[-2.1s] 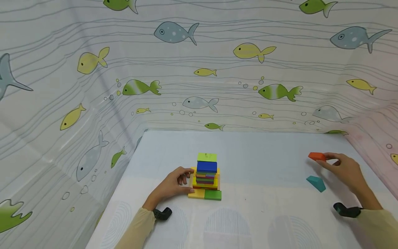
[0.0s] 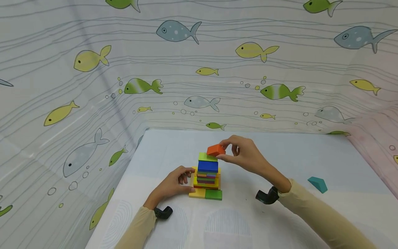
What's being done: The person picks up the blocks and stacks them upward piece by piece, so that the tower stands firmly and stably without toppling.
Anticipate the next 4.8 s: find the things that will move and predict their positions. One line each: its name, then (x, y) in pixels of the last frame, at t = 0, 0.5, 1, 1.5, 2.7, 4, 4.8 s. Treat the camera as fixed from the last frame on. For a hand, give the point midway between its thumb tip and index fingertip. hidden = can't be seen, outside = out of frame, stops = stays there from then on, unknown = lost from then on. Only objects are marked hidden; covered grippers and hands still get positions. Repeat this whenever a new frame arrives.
orange triangular block: (216, 150) (209, 153) stops
teal triangular block: (318, 184) (318, 184) (318, 184) hidden (315, 180) (265, 157) (223, 163)
right hand: (215, 153) (206, 156) (226, 150) (285, 162) (318, 181) (268, 159) (223, 164)

